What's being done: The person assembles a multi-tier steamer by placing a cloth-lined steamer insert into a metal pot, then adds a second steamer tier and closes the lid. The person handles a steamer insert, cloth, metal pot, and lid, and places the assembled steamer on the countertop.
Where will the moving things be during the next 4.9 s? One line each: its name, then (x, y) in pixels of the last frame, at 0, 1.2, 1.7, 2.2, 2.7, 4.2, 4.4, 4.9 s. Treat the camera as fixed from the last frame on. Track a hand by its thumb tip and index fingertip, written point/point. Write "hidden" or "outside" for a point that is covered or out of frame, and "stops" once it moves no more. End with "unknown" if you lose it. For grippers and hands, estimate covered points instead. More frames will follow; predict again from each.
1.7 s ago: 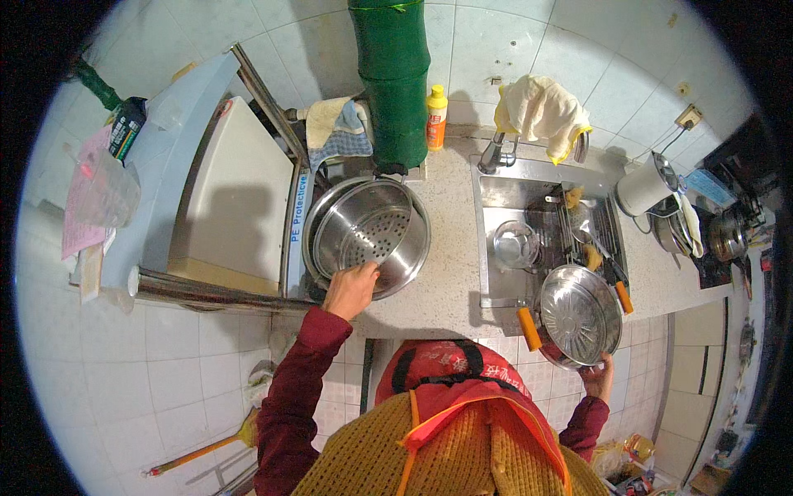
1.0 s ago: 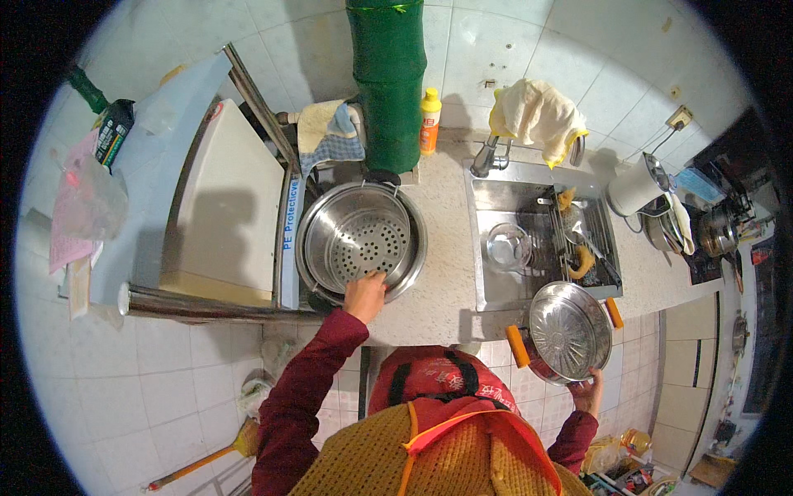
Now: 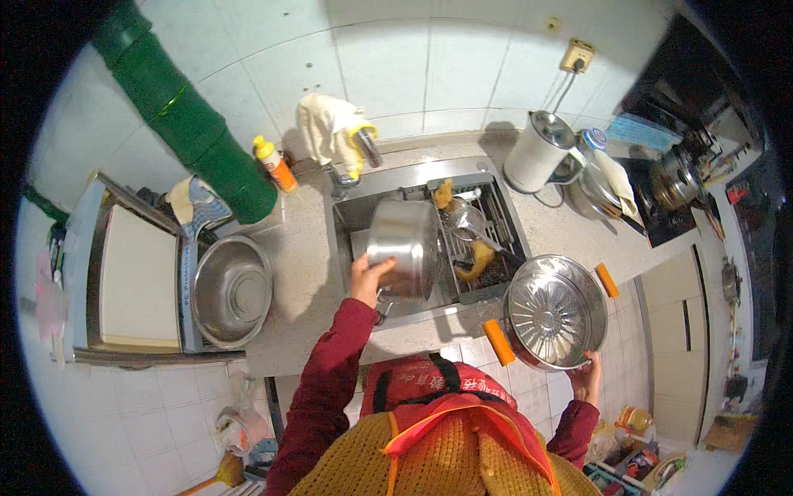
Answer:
steel steamer tier with black handles: (403, 248) (387, 243) (402, 250) (456, 242) (481, 238) (469, 259) (463, 254) (459, 282)
steel steamer tier with orange handles: (555, 312) (551, 297) (546, 291) (520, 280) (508, 287) (467, 278) (462, 271) (457, 295)
left hand: (390, 260)/(388, 250) (340, 263)/(353, 255) (350, 241)/(364, 240) (444, 278)/(440, 264) (486, 307)/(485, 297) (405, 304)/(403, 297) (393, 305)/(389, 299) (383, 320)/(386, 318)
right hand: (587, 352)/(583, 343) (584, 335)/(584, 327) (575, 326)/(585, 314) (548, 312)/(563, 298) (514, 311)/(522, 299) (492, 318)/(502, 292) (513, 311)/(506, 287) (539, 232)/(524, 251)

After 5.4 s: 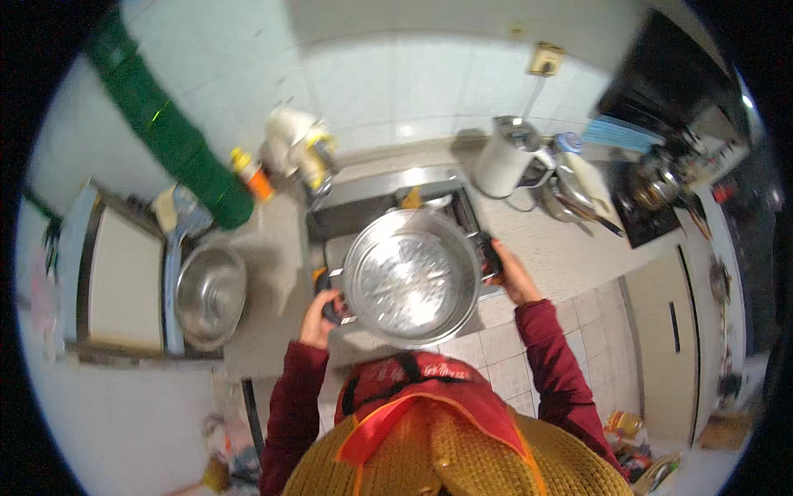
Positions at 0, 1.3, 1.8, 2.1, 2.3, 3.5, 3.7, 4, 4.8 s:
steel steamer tier with black handles: (411, 277) (637, 378) (682, 343) (706, 346) (715, 347) (735, 314) (735, 316) (733, 317) (739, 332)
steel steamer tier with orange handles: (409, 288) (632, 380) (680, 345) (703, 347) (712, 347) (732, 314) (732, 316) (728, 319) (731, 331)
left hand: (330, 291)/(330, 302) (622, 337)/(621, 335) (675, 304)/(672, 304) (701, 309)/(698, 310) (712, 313)/(710, 315) (732, 294)/(729, 296) (733, 295)/(730, 297) (737, 287)/(730, 296) (731, 274)/(730, 269)
right hand: (496, 240)/(483, 255) (638, 418)/(633, 416) (679, 396)/(677, 384) (692, 392)/(696, 387) (702, 387)/(704, 387) (732, 343)/(728, 342) (731, 344)/(729, 344) (729, 346)/(728, 346) (733, 359)/(731, 360)

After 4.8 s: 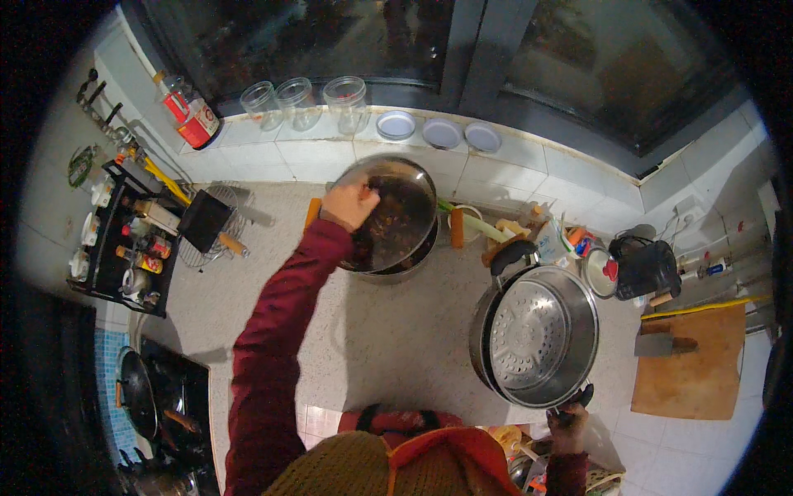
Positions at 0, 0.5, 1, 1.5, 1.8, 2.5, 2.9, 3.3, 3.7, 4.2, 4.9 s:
steel steamer tier with black handles: (541, 335) (441, 213) (380, 204) (386, 208) (382, 217) (384, 221) (384, 221) (384, 221) hidden hidden hidden
steel steamer tier with orange handles: (511, 341) (420, 243) (376, 242) (386, 248) (383, 251) (388, 261) (388, 261) (388, 261) hidden hidden hidden
glass pot lid with orange knob: (383, 213) (247, 292) (243, 325) (271, 239) (364, 200) (382, 205) (379, 204) (379, 204) hidden hidden hidden
left hand: (374, 195)/(364, 181) (216, 287)/(218, 294) (214, 326)/(218, 333) (242, 227)/(233, 228) (369, 181)/(361, 164) (400, 189)/(378, 169) (319, 407)/(297, 395) outside outside outside unknown
right hand: (570, 404)/(569, 396) (530, 264)/(528, 260) (465, 226)/(462, 222) (459, 229)/(453, 221) (474, 227)/(469, 226) (521, 341)/(507, 333) (488, 338)/(482, 336) outside/(318, 493) outside outside outside

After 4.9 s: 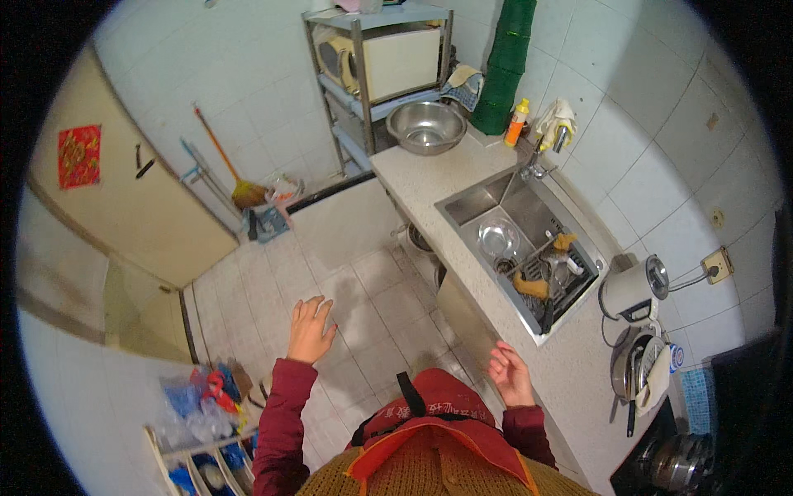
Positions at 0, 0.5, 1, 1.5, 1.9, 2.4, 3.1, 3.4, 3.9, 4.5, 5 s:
large steel basin: (426, 126) (426, 126) (426, 126) (426, 126) (426, 126) (426, 126) (451, 155) (464, 182) (506, 208) (538, 236) (553, 226)
cream cabinet door with black edge: (344, 223) (344, 223) (349, 226) (383, 268) (405, 277) hidden hidden hidden hidden hidden hidden
left hand: (332, 328)/(329, 303) (325, 234)/(315, 214) (317, 219)/(312, 220) (386, 253)/(382, 262) (393, 238)/(414, 262) (402, 235)/(417, 253) (367, 189)/(369, 194) (385, 178)/(383, 178) (403, 187)/(404, 185) (413, 191)/(416, 189) (414, 190)/(418, 189)
right hand: (508, 352)/(501, 346) (471, 250)/(467, 247) (436, 270)/(434, 274) (466, 300)/(462, 301) (496, 314)/(494, 314) (438, 161)/(436, 171) (447, 199)/(442, 202) (448, 227)/(443, 229) (470, 243)/(466, 237) (491, 247)/(482, 224) (493, 235)/(489, 215)

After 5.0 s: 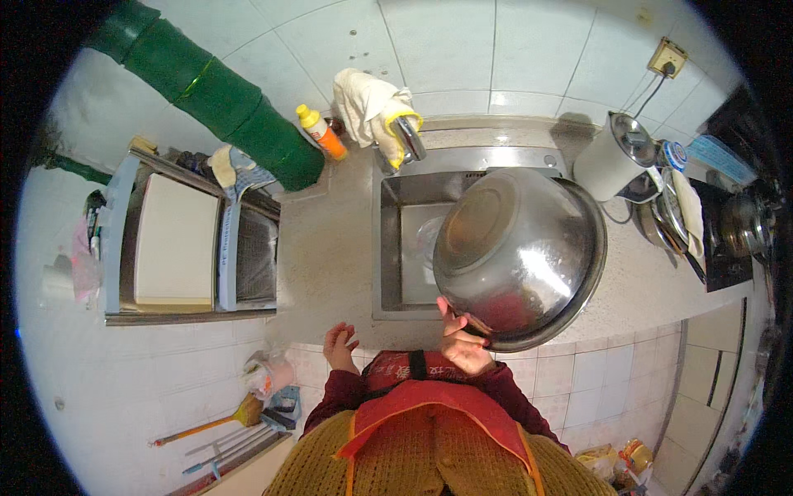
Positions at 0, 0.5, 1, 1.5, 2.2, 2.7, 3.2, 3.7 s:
large steel basin: (518, 258) (488, 259) (464, 245) (499, 253) (629, 305) (637, 307) (638, 294) (658, 287)
left hand: (343, 330)/(343, 323) (341, 319)/(339, 311) (339, 310)/(339, 303) (344, 309)/(345, 302) (382, 317)/(380, 310) (383, 321)/(384, 314) (427, 314)/(426, 307) (623, 308)/(624, 298)
right hand: (462, 312)/(437, 305) (456, 314)/(435, 307) (454, 313)/(430, 315) (476, 325)/(476, 323) (604, 352)/(602, 350) (614, 344)/(613, 344) (633, 337)/(614, 334) (701, 257)/(711, 241)

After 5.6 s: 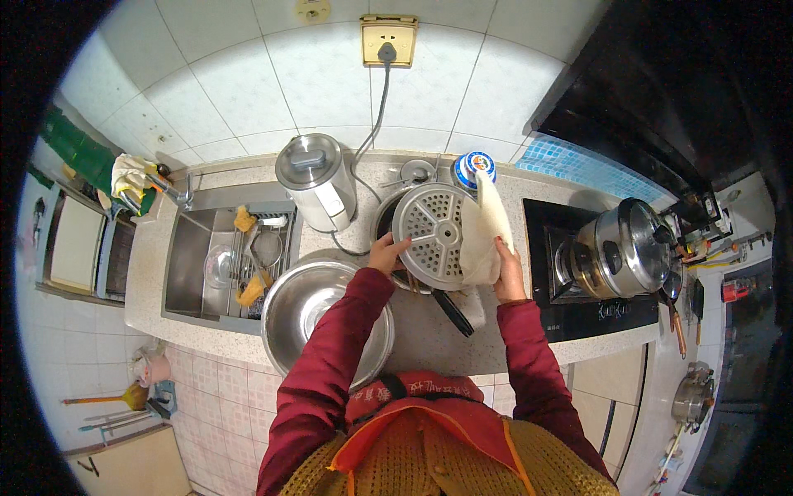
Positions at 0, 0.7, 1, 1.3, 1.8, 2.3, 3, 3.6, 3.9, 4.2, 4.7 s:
round perforated steamer plate: (442, 236) (431, 230) (406, 241) (365, 304) (339, 309) (314, 308) (285, 313) (278, 327) (264, 343) (254, 351) (254, 346)
folded white steamer cloth: (486, 233) (532, 235) (532, 237) (460, 246) (337, 332) (314, 340) (288, 350) (286, 354) (277, 365) (270, 370) (268, 368)
pair of wooden chopsticks: hidden (500, 228) (500, 228) (500, 228) (482, 225) (510, 226) (501, 232) (484, 251) (443, 272) (421, 268) (421, 271)
left hand: (408, 239)/(408, 235) (382, 242)/(384, 234) (346, 271)/(352, 255) (322, 343)/(330, 322) (301, 368)/(311, 346) (283, 379)/(292, 357) (268, 388)/(274, 367) (264, 397)/(269, 372) (259, 405)/(263, 384) (253, 408)/(259, 389) (248, 404)/(255, 385)
right hand: (494, 243)/(490, 231) (549, 251)/(537, 237) (550, 253)/(538, 241) (481, 293)/(479, 265) (473, 225)/(475, 228) (507, 216)/(510, 216) (506, 246)/(505, 242) (483, 240)/(473, 238) (434, 267)/(424, 255) (425, 269)/(417, 266) (432, 245)/(430, 237)

